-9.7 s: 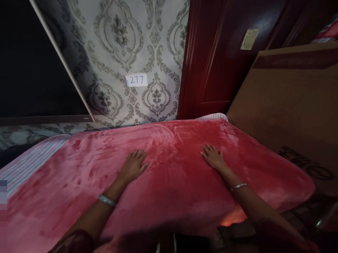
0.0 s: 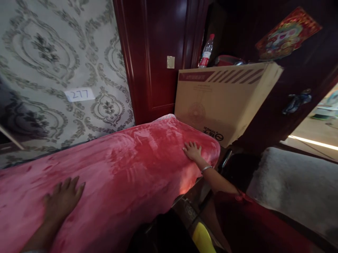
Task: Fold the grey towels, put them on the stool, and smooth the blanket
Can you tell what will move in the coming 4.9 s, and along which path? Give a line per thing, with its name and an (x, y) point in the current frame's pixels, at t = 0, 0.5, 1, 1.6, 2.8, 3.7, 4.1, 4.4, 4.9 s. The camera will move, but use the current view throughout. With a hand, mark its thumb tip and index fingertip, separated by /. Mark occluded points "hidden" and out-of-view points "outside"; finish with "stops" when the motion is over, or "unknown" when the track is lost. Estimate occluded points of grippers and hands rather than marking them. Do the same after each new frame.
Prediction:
pink-red plush blanket: (114, 179) (121, 171) (131, 168) (132, 176) (128, 186) (116, 193) (119, 189) (117, 189) (115, 188)
left hand: (76, 183)/(75, 179) (103, 180)/(97, 173) (101, 187)/(95, 174) (105, 183)/(99, 174) outside outside (60, 210)/(68, 204) (94, 189)/(96, 187) (94, 188)/(95, 190)
right hand: (183, 148)/(185, 144) (185, 140)/(185, 137) (182, 135)/(183, 131) (160, 150)/(159, 144) (147, 170)/(147, 162) (141, 181)/(139, 172) (139, 174)/(135, 171) (134, 170)/(130, 168) (130, 173)/(128, 175)

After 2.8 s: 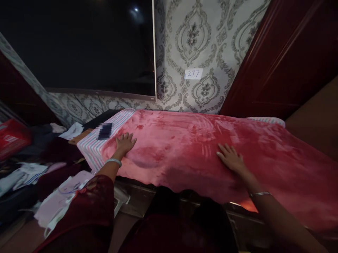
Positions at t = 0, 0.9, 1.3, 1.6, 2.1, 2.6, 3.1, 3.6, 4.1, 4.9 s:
pink-red plush blanket: (198, 151) (189, 150) (192, 149) (189, 148) (188, 147) (187, 146) (186, 146) (188, 149) (189, 149) (189, 146)
left hand: (135, 139)/(132, 134) (134, 138)/(132, 133) (164, 137)/(165, 137) (178, 138)/(179, 137) (177, 138)/(177, 139) (177, 134)/(177, 136) (178, 136)/(178, 138) (176, 141)/(176, 141) (131, 132)/(132, 133) (126, 130)/(129, 129)
right hand: (218, 152)/(219, 146) (210, 156)/(210, 148) (210, 150)/(207, 145) (206, 144)/(203, 140) (202, 144)/(199, 145) (204, 141)/(201, 142) (188, 140)/(187, 140) (190, 142)/(189, 143) stops

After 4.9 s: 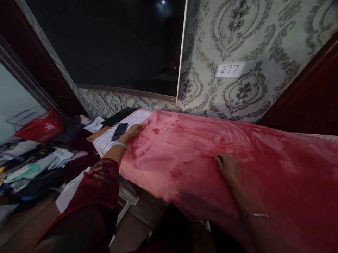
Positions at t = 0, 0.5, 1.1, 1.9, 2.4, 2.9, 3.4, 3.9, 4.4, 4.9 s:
left hand: (141, 132)/(144, 130) (137, 124)/(138, 126) (138, 127)/(138, 130) unknown
right hand: (216, 157)/(214, 158) (220, 154)/(218, 155) (218, 155)/(214, 158) (218, 158)/(216, 158) (217, 158)/(216, 158) (217, 157)/(214, 156) (209, 159)/(209, 155) (217, 155)/(214, 158) (216, 154)/(213, 155) (213, 155)/(211, 157)

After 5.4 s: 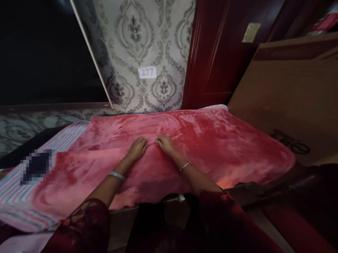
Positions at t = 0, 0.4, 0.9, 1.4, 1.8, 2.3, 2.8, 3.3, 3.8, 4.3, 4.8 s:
pink-red plush blanket: (158, 153) (158, 152) (160, 151) (160, 151) (161, 152) (162, 152) (157, 148) (160, 144) (161, 144) (164, 143) (167, 144)
left hand: (147, 145)/(148, 145) (144, 142)/(145, 144) (143, 141)/(144, 142) (142, 141)/(143, 142) (143, 143)/(145, 145) (141, 144)/(143, 145) (144, 142)/(144, 144) (184, 142)/(181, 145) (182, 141)/(180, 144) stops
right hand: (157, 142)/(154, 142) (195, 142)/(192, 141) (191, 146)/(189, 139) (191, 142)/(189, 144) (196, 136)/(194, 137) (194, 137)/(192, 140) (191, 136)/(191, 138) (191, 135)/(190, 137) (242, 139)/(237, 138) (245, 137)/(241, 138) (248, 135)/(241, 134)

